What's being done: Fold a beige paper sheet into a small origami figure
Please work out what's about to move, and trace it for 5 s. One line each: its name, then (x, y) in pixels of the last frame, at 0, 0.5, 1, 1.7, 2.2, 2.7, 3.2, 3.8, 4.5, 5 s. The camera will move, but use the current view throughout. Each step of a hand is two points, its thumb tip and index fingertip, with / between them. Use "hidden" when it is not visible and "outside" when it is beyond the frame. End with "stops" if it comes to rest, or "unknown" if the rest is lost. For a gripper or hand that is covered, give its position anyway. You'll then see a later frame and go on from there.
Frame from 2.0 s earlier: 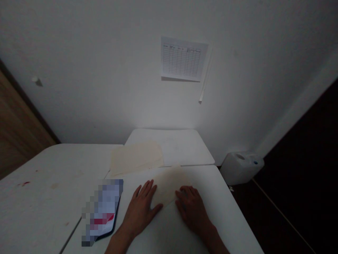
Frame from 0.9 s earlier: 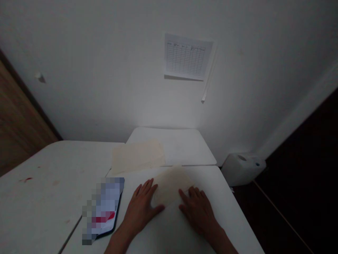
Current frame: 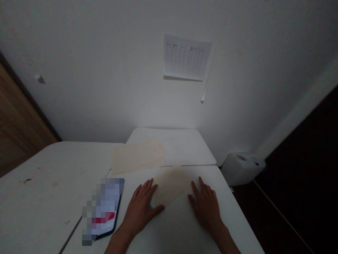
beige paper sheet: (171, 186) (171, 192) (169, 194) (171, 194) (172, 194) (178, 193) (178, 193) (175, 193) (175, 188) (173, 183)
left hand: (161, 206)/(157, 186) (159, 209)/(163, 190) (158, 204)/(164, 194) (157, 205)/(164, 199) (157, 203)/(164, 199) (176, 197)/(179, 182) (177, 195)/(177, 181) (165, 208)/(168, 190) (165, 204)/(166, 196) (165, 197)/(165, 193)
right hand: (190, 196)/(192, 182) (182, 192)/(180, 180) (169, 193)/(168, 180) (162, 198)/(161, 184) (182, 190)/(182, 177) (184, 190)/(184, 177) (184, 190)/(184, 177) (185, 190)/(185, 176) (188, 187)/(190, 179) (185, 181)/(183, 185)

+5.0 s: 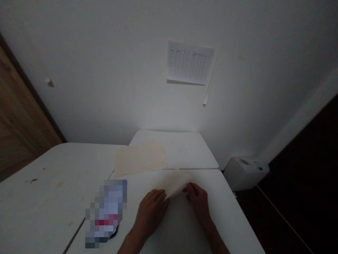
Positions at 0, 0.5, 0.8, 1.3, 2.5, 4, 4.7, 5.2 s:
beige paper sheet: (175, 186) (171, 195) (172, 197) (172, 195) (173, 196) (170, 205) (176, 214) (176, 215)
left hand: (167, 200)/(167, 196) (159, 191)/(156, 182) (161, 191)/(160, 188) (161, 189)/(159, 191) (166, 210)/(167, 187) (163, 189)/(160, 188) (167, 195)/(165, 190) (167, 195)/(166, 194)
right hand: (188, 184)/(186, 189) (183, 184)/(184, 181) (185, 186)/(183, 184) (184, 187)/(183, 188) (187, 190)/(185, 189) (175, 195)/(174, 185) (177, 194)/(178, 184) (177, 194)/(178, 185)

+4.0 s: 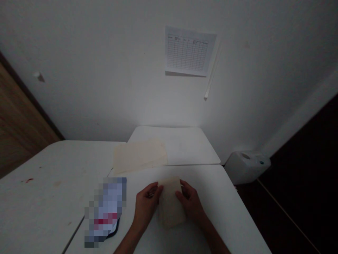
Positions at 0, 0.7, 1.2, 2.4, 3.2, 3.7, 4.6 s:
beige paper sheet: (172, 202) (177, 211) (178, 211) (178, 211) (179, 218) (177, 218) (170, 228)
left hand: (164, 186)/(161, 184) (168, 192)/(166, 187) (168, 192)/(167, 190) (168, 191)/(167, 191) (169, 194)/(170, 196) (169, 193)/(168, 197) (168, 197)/(168, 203)
right hand: (177, 192)/(176, 181) (178, 191)/(179, 181) (178, 191)/(179, 181) (178, 192)/(180, 181) (178, 192)/(181, 188) (181, 190)/(183, 187) (181, 205)/(186, 206)

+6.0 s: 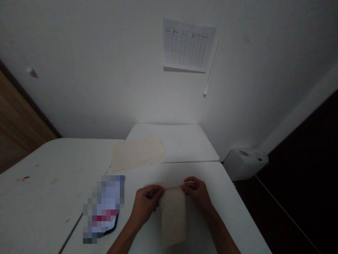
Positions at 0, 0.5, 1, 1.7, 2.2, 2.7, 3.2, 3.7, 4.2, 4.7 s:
beige paper sheet: (174, 216) (174, 216) (175, 215) (174, 216) (174, 214) (172, 212) (171, 204) (171, 197) stops
left hand: (164, 190)/(164, 193) (165, 190)/(166, 193) (166, 190)/(165, 191) (166, 189)/(164, 192) (165, 189)/(165, 193) (161, 192)/(162, 193) (161, 186)/(162, 189) (161, 182)/(162, 184) stops
right hand: (182, 187)/(184, 184) (181, 186)/(181, 183) (180, 186)/(182, 185) (180, 187)/(181, 186) (179, 186)/(180, 187) (179, 189)/(178, 186) (179, 184)/(178, 180) (180, 180)/(178, 180) stops

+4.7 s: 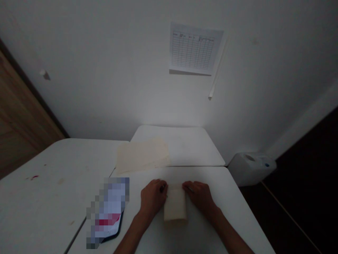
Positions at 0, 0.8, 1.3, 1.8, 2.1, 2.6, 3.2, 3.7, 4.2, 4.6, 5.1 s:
left hand: (165, 186)/(166, 188) (165, 185)/(166, 187) (165, 186)/(166, 186) (165, 186)/(166, 186) (165, 186)/(165, 186) (175, 199)/(180, 191) (177, 204)/(183, 188) (169, 205)/(170, 188) stops
right hand: (185, 186)/(184, 186) (186, 197)/(184, 185) (186, 211)/(184, 185) (188, 227)/(183, 190) (187, 230)/(183, 190) (187, 232)/(183, 189) (185, 229)/(181, 187) (185, 227)/(182, 185) stops

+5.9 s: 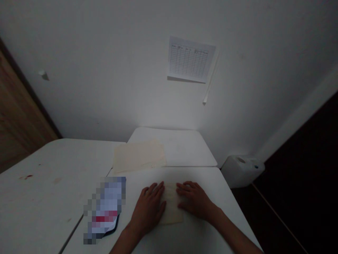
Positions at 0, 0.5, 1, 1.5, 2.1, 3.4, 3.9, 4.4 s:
left hand: (164, 203)/(166, 188) (163, 201)/(165, 188) (165, 205)/(170, 204) (163, 208)/(165, 194) stops
right hand: (180, 209)/(176, 192) (183, 224)/(177, 192) (179, 197)/(177, 188) (178, 197)/(174, 188) (172, 198)/(164, 186) (169, 208)/(168, 190) (184, 204)/(183, 187) (181, 192)/(179, 182)

